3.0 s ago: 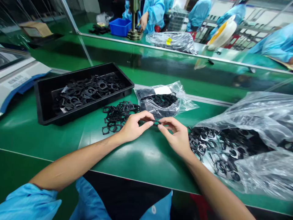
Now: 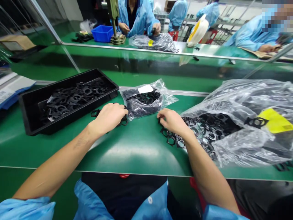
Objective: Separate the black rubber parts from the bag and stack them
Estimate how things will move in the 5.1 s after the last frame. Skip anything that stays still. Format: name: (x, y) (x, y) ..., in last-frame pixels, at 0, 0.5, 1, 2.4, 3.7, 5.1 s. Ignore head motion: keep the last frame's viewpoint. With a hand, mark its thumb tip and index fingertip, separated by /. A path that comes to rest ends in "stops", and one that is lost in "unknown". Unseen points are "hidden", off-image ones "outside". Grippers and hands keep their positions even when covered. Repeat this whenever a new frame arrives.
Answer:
black ring-shaped frame: (160, 120) (148, 113) (143, 117) (142, 119) (143, 117) (143, 116)
left hand: (121, 113)/(123, 117) (144, 111)/(145, 111) (140, 114)/(140, 115) (138, 117)/(142, 118) (141, 115)/(139, 116) (140, 114)/(138, 116)
right hand: (162, 118)/(157, 119) (149, 114)/(151, 111) (144, 114)/(144, 116) (141, 119)/(142, 116) (144, 115)/(148, 115) (145, 117)/(146, 116)

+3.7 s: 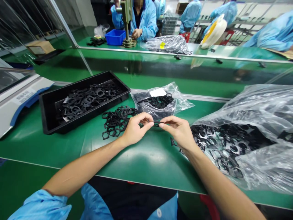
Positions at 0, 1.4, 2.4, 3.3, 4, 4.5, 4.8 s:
left hand: (154, 122)/(152, 123) (152, 121)/(151, 122) (152, 121)/(152, 123) (156, 123)/(151, 121) (157, 128)/(154, 125) (156, 122)/(151, 120) (155, 126)/(153, 122)

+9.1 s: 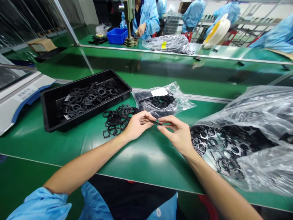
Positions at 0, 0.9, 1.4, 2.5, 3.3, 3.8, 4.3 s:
black ring-shaped frame: (156, 122) (125, 100) hidden hidden hidden hidden hidden
black ring-shaped frame: hidden hidden (172, 133) (155, 135) (156, 119) (155, 126) (153, 126)
left hand: (156, 123)/(152, 120) (123, 101)/(123, 98) (108, 101)/(110, 102) (145, 121)/(145, 120) (149, 120)/(150, 114) (155, 128)/(157, 123) (155, 129)/(157, 122)
right hand: (156, 125)/(157, 120) (178, 129)/(175, 131) (177, 130)/(173, 133) (155, 136)/(153, 131) (161, 121)/(161, 118) (157, 125)/(158, 123) (157, 127)/(158, 124)

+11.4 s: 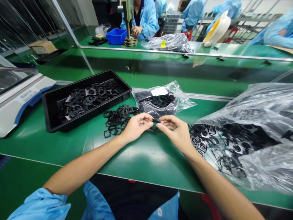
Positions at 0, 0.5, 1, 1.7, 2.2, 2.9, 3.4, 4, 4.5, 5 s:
right hand: (155, 124)/(157, 121) (155, 124)/(157, 126) (155, 124)/(155, 127) (155, 125)/(155, 128) (155, 124)/(157, 129) (153, 125)/(155, 129) (156, 124)/(156, 123) (156, 123)/(157, 122) (157, 123)/(157, 121) (154, 128)/(154, 120)

